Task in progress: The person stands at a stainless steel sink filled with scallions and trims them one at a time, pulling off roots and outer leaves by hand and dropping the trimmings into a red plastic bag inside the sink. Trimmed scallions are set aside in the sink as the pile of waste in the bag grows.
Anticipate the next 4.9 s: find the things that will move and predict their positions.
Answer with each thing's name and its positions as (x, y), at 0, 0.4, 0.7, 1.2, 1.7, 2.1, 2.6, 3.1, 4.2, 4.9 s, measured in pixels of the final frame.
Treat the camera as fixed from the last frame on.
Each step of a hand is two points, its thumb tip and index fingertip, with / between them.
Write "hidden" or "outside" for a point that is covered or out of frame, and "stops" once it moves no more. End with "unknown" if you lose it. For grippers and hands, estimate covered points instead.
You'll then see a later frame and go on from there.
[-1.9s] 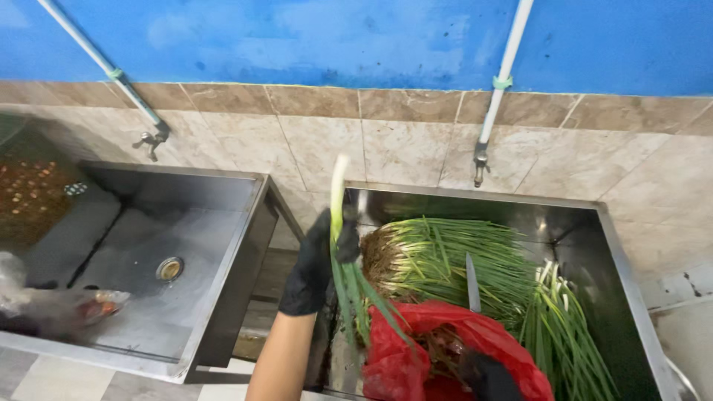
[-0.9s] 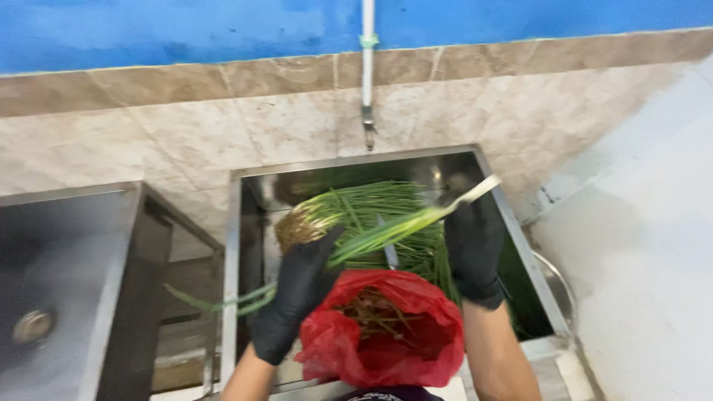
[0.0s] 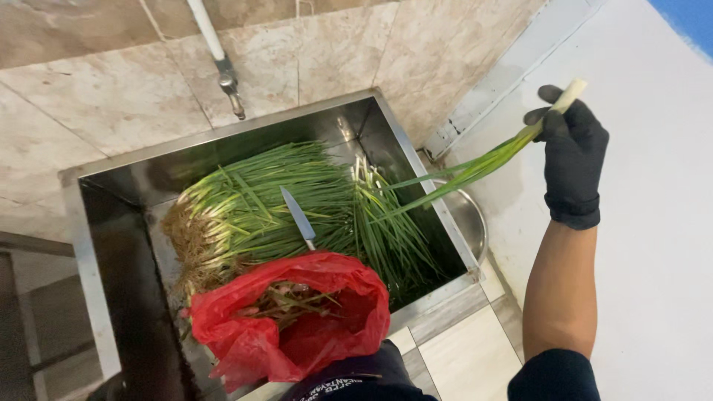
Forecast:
red plastic bag: (290, 317) (290, 317) (290, 317) (290, 317) (290, 317) (290, 317) (290, 317) (290, 317) (290, 317) (266, 272)
thick scallion: (490, 162) (486, 167) (454, 171) (239, 208) (162, 217) (176, 204) (202, 212) (12, 317) (405, 185) hidden
peeled scallion leaf: hidden hidden hidden hidden hidden hidden (337, 161) (293, 305) hidden hidden
left hand: (151, 351)/(122, 345) (210, 320)/(155, 314) (331, 295)/(289, 229) (224, 189)/(237, 170) (117, 197)/(137, 167) (169, 195)/(181, 175) (213, 224)/(222, 212) outside/(11, 309) (280, 233)/(235, 209) (109, 339)/(118, 323)
right hand: (553, 115)/(545, 96) (525, 119)/(519, 105) (457, 134)/(457, 112) (326, 195)/(321, 175) (342, 226)/(308, 238) (343, 267)/(325, 247) (356, 178)/(345, 172) (319, 303)/(309, 295) (403, 201)/(417, 171) (307, 184)/(293, 170)

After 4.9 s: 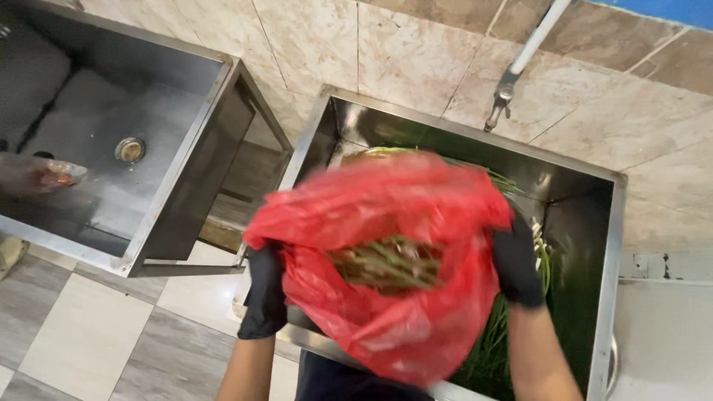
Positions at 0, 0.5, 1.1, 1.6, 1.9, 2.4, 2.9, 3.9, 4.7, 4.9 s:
red plastic bag: (384, 262) (331, 136) (351, 160) stops
steel kitchen knife: (436, 245) (436, 245) (436, 245) (440, 261) (468, 268) (360, 246) (327, 195) hidden hidden (431, 267)
slender leafy scallion: hidden hidden (339, 243) (310, 231) (366, 259) (365, 285) (319, 229) (357, 220) (319, 239) (301, 230)
peeled scallion leaf: hidden hidden hidden hidden hidden hidden hidden hidden (416, 192) (435, 174)
left hand: (272, 230)/(281, 222) (287, 182)/(294, 180) (343, 238)/(349, 228) (294, 227)/(296, 220) (366, 246)/(370, 253) (368, 236)/(378, 248) (323, 178)/(330, 194) (360, 184)/(374, 170) (358, 198)/(373, 190) (334, 191)/(346, 188)
right hand: (489, 230)/(484, 208) (402, 119)/(403, 108) (343, 249)/(348, 232) (409, 278)/(419, 288) (451, 283)/(451, 288) (397, 281)/(410, 277) (355, 209)/(364, 208) (345, 235)/(342, 220) (398, 203)/(403, 201) (418, 178)/(413, 189)

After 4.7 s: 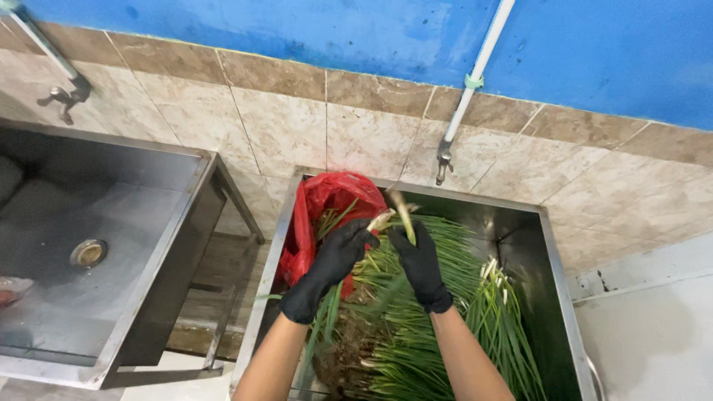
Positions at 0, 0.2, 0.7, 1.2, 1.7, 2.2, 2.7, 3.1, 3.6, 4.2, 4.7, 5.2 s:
slender leafy scallion: (340, 273) (322, 268) (354, 279) (310, 273) (307, 286) (350, 290) (375, 249) (364, 242) (337, 227) (323, 221) (308, 219) (268, 227)
peeled scallion leaf: (407, 226) (419, 209) (405, 214) (405, 192) hidden hidden hidden hidden hidden hidden hidden hidden
left hand: (367, 233)/(377, 226) (347, 231)/(356, 228) (382, 258)/(378, 232) (304, 262)/(308, 260) (305, 273)/(308, 269) (343, 244)/(364, 242) (363, 232)/(366, 228) (352, 199)/(365, 191) (309, 161)/(320, 153) (286, 152)/(297, 142) (274, 151)/(280, 141) (218, 166)/(237, 158)
right hand: (395, 237)/(397, 235) (406, 215)/(404, 224) (415, 197)/(397, 205) (401, 191)/(395, 190) (352, 216)/(347, 211) (396, 274)/(406, 251) (376, 249)/(371, 239) (387, 233)/(371, 234) (406, 261)/(380, 264) (413, 260)/(390, 267) (419, 289)/(411, 291) (371, 293)/(360, 292)

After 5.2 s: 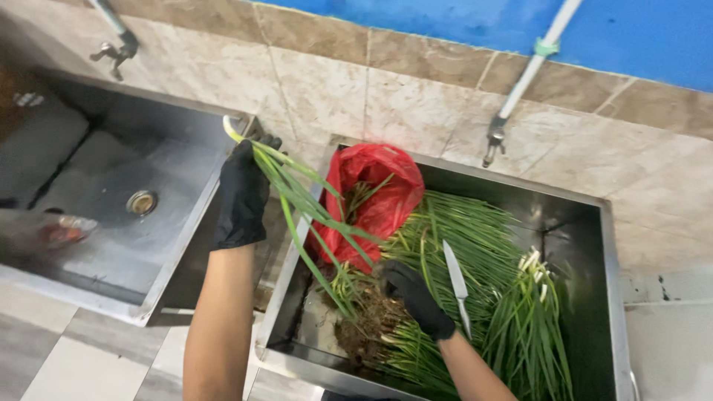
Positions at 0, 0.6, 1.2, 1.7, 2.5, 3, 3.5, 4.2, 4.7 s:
slender leafy scallion: (292, 195) (278, 188) (272, 180) (319, 211) (548, 321) hidden hidden hidden hidden
thin scallion: (427, 254) (427, 254) (427, 254) (427, 254) (427, 254) (414, 256) (369, 229) (375, 253) (350, 267)
left hand: (244, 129)/(264, 122) (232, 131)/(252, 119) (232, 136)/(246, 133) (308, 189)/(320, 181) (344, 304)/(352, 300) (364, 289)/(370, 282) (375, 238)/(382, 229) (377, 259)/(382, 251) (348, 252)/(364, 258)
right hand: (391, 273)/(380, 270) (358, 257)/(348, 245) (379, 289)/(376, 289) (361, 208)/(368, 178) (473, 297)/(479, 286) (405, 265)/(415, 262) (365, 244)/(372, 243) (382, 236)/(378, 231) (418, 193)/(412, 203)

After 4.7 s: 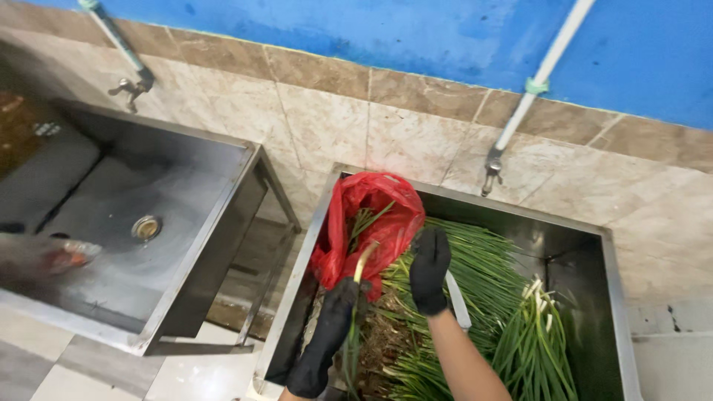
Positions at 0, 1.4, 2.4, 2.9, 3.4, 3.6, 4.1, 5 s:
thin scallion: (355, 301) (347, 249) (385, 292) (357, 308) (325, 326) (311, 334) (290, 300) (271, 303)
left hand: (352, 284)/(368, 289) (358, 210)/(358, 198) (394, 253)/(406, 249) (361, 250)/(367, 247) (350, 263)/(357, 258) (347, 282)/(357, 275) (291, 267)/(307, 269) (265, 280)/(283, 284)
right hand: (422, 224)/(416, 234) (403, 285)/(397, 286) (404, 265)/(401, 259) (370, 210)/(369, 201) (394, 198)/(394, 188) (382, 194)/(382, 182) (405, 182)/(404, 169) (376, 191)/(375, 196)

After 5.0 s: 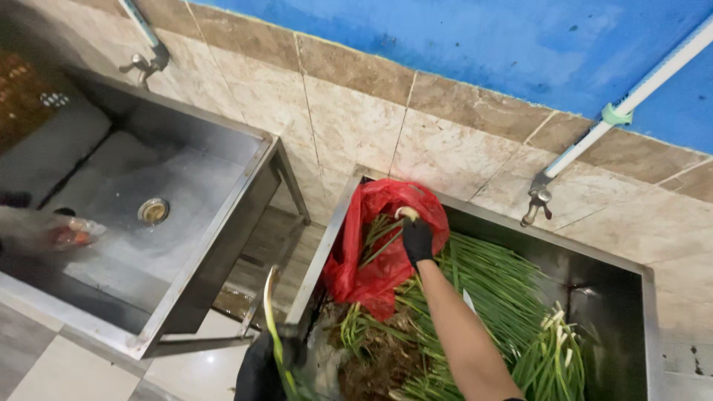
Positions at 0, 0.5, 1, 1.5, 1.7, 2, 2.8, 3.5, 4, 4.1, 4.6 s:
steel kitchen knife: (468, 301) (468, 301) (468, 301) (468, 301) (468, 301) (468, 301) (468, 301) (468, 301) (468, 301) (468, 301) (518, 371)
thin scallion: (276, 345) (350, 311) (373, 348) (351, 347) (412, 339) outside hidden hidden hidden hidden hidden
scallion with roots: hidden hidden hidden hidden hidden hidden hidden (425, 339) (408, 318) (391, 303) (366, 364)
small scallion: hidden hidden hidden hidden hidden hidden hidden hidden (438, 323) (450, 327) (430, 369)
left hand: (271, 318)/(291, 323) (345, 306)/(358, 309) (370, 335)/(382, 350) (335, 311)/(352, 316) (379, 311)/(393, 300) (353, 349)/(366, 341) (329, 386)/(341, 378) (442, 348)/(438, 310) (422, 303)/(425, 290) (411, 295)/(413, 280) (371, 319)/(379, 329)
right hand: (403, 214)/(400, 218) (380, 268)/(368, 260) (400, 300)/(392, 304) (394, 304)/(408, 266) (422, 378)/(423, 341) outside (408, 334)/(413, 320) (462, 315)/(462, 310) (431, 334)/(434, 311) (434, 334)/(444, 312) (473, 376)/(485, 377)

